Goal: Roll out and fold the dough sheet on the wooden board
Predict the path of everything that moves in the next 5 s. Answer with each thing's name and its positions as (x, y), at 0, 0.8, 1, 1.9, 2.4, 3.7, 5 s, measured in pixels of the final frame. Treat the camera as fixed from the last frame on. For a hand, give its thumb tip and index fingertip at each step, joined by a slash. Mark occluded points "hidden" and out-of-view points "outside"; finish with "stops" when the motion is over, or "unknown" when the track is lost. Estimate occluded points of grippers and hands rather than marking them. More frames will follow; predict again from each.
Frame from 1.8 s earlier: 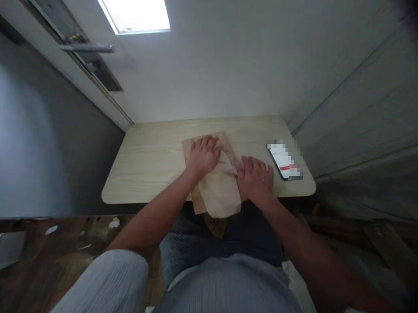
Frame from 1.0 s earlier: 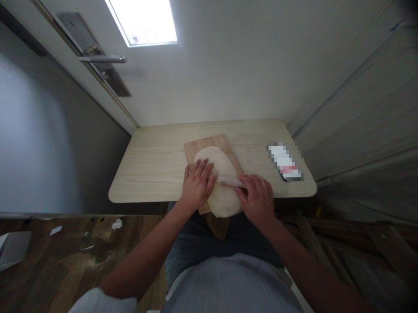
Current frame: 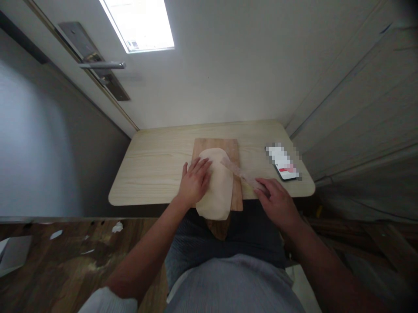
pale wooden rolling pin: (244, 176) (226, 179) (222, 182) (223, 183) (223, 178) (221, 168) (214, 176)
flat dough sheet: (216, 183) (213, 188) (213, 189) (211, 190) (211, 188) (209, 187) (206, 194)
wooden cutting board: (218, 175) (215, 177) (214, 177) (216, 180) (216, 178) (215, 178) (215, 188)
left hand: (209, 175)/(212, 163) (204, 186)/(205, 176) (200, 185)/(201, 174) (209, 172)/(208, 161) (209, 164)/(209, 155) (209, 147)/(206, 143) (199, 169)/(198, 162)
right hand: (256, 189)/(254, 181) (244, 190)/(240, 184) (243, 192)/(238, 186) (234, 186)/(236, 174) (233, 168)/(238, 158) (229, 152)/(235, 146) (224, 182)/(224, 176)

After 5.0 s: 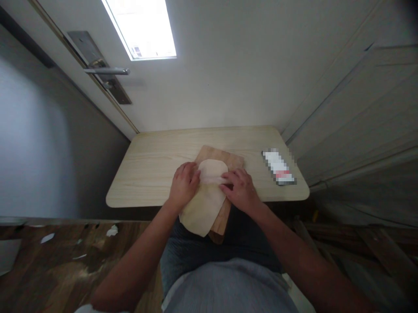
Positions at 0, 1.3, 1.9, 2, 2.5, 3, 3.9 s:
pale wooden rolling pin: (212, 179) (213, 174) (213, 165) (213, 164) (212, 165) (212, 173) (212, 166)
wooden cutting board: (213, 191) (211, 188) (211, 185) (211, 184) stops
left hand: (198, 172)/(198, 165) (203, 162)/(203, 154) (201, 153)/(201, 149) (201, 151)/(201, 148) (201, 154)/(201, 151) (203, 167)/(202, 158) (205, 155)/(202, 146)
right hand: (222, 185)/(222, 179) (221, 160)/(223, 152) (222, 151)/(222, 146) (222, 150)/(222, 145) (222, 152)/(222, 148) (220, 168)/(225, 158) (216, 156)/(221, 148)

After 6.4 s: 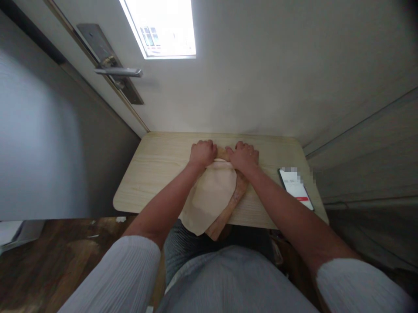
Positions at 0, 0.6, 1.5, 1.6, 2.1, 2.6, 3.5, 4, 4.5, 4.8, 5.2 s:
pale wooden rolling pin: (223, 164) (234, 195) (241, 175) (239, 173) (218, 187) (219, 190) (217, 178) (218, 175) (217, 171) (216, 169) (218, 173)
flat dough sheet: (209, 197) (209, 211) (200, 198) (200, 195) (207, 198) (208, 199) (208, 196) stops
wooden cutting board: (217, 190) (214, 210) (216, 200) (218, 197) stops
left hand: (215, 146)/(211, 150) (240, 171)/(233, 174) (233, 218)/(232, 202) (232, 212)/(232, 198) (203, 194)/(204, 187) (204, 184)/(204, 172) (204, 163)/(201, 167) (206, 157)/(201, 165) (204, 152)/(199, 158) (205, 149)/(199, 154) (205, 156)/(202, 160)
right hand: (228, 148)/(238, 148) (235, 201)/(245, 196) (247, 190)/(250, 188) (247, 188)/(250, 186) (233, 193)/(232, 184) (231, 181)/(234, 169) (227, 164)/(234, 168) (227, 158)/(233, 164) (225, 153)/(234, 161) (224, 149)/(233, 157) (228, 158)/(232, 159)

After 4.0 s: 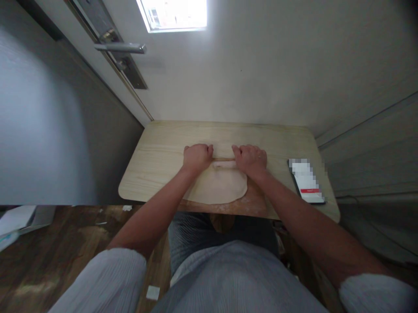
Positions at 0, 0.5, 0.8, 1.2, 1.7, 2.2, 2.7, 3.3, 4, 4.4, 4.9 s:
pale wooden rolling pin: (224, 164) (223, 161) (223, 158) (225, 162) (228, 171) (229, 177) (232, 183) (234, 191) (231, 170) stops
left hand: (212, 146)/(206, 155) (211, 140)/(205, 148) (211, 137)/(205, 143) (212, 145)/(208, 149) (218, 161)/(218, 152) (221, 173)/(220, 161) (221, 185)/(219, 169) (223, 203)/(219, 182) (221, 160)/(217, 154) (221, 156)/(217, 151) (224, 158)/(219, 154)
right hand: (235, 147)/(240, 154) (233, 142)/(240, 151) (232, 138)/(240, 147) (236, 147)/(240, 149) (238, 164)/(242, 155) (239, 179)/(247, 162) (237, 194)/(250, 173) (240, 210)/(252, 189) (239, 156)/(242, 148) (237, 153)/(242, 147) (235, 155)/(243, 149)

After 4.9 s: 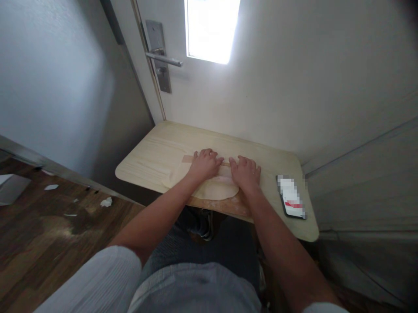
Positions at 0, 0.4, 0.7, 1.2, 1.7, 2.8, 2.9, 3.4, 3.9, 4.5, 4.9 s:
pale wooden rolling pin: (225, 172) (226, 177) (226, 181) (226, 170) (226, 170) (226, 190) (226, 191) (226, 200) (223, 209) (226, 197) (230, 183)
left hand: (222, 160)/(218, 157) (223, 168)/(220, 162) (222, 175)/(219, 166) (223, 154)/(219, 152) (224, 155)/(219, 152) (223, 183)/(223, 170) (223, 186)/(223, 172) (221, 198)/(222, 183) (217, 214)/(220, 196) (203, 204)/(197, 184) (202, 208)/(206, 194)
right hand: (232, 160)/(239, 158) (233, 168)/(240, 161) (233, 175)/(239, 167) (233, 158)/(237, 157) (233, 157)/(238, 157) (231, 185)/(239, 174) (231, 187)/(239, 176) (229, 202)/(241, 187) (229, 218)/(237, 202) (242, 214)/(243, 206) (247, 200)/(249, 193)

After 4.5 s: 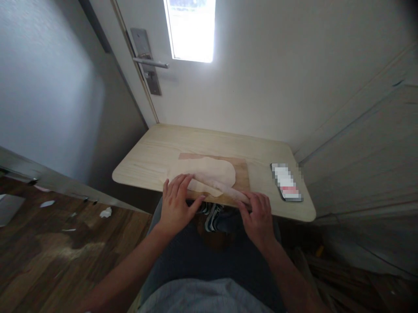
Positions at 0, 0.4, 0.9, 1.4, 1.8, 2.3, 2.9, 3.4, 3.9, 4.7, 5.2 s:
pale wooden rolling pin: (223, 187) (226, 174) (213, 173) (198, 168) (197, 166) (198, 167) (198, 173) (198, 176) (198, 179) (200, 189) (202, 193)
left hand: (202, 196)/(193, 176) (201, 201)/(204, 187) (189, 196)/(191, 188) (185, 161)/(182, 155) (188, 154)/(189, 147) (191, 157)/(192, 151) (192, 163)/(192, 155) (193, 170)/(194, 161) (193, 179)/(195, 167) (193, 199)/(196, 182) (186, 201)/(192, 190)
right hand: (240, 202)/(241, 194) (244, 188)/(245, 181) (235, 182)/(235, 176) (208, 169)/(208, 165) (200, 152)/(202, 145) (201, 155)/(204, 146) (202, 162)/(206, 151) (204, 168)/(208, 157) (205, 178)/(209, 164) (200, 207)/(210, 180) (208, 215)/(211, 191)

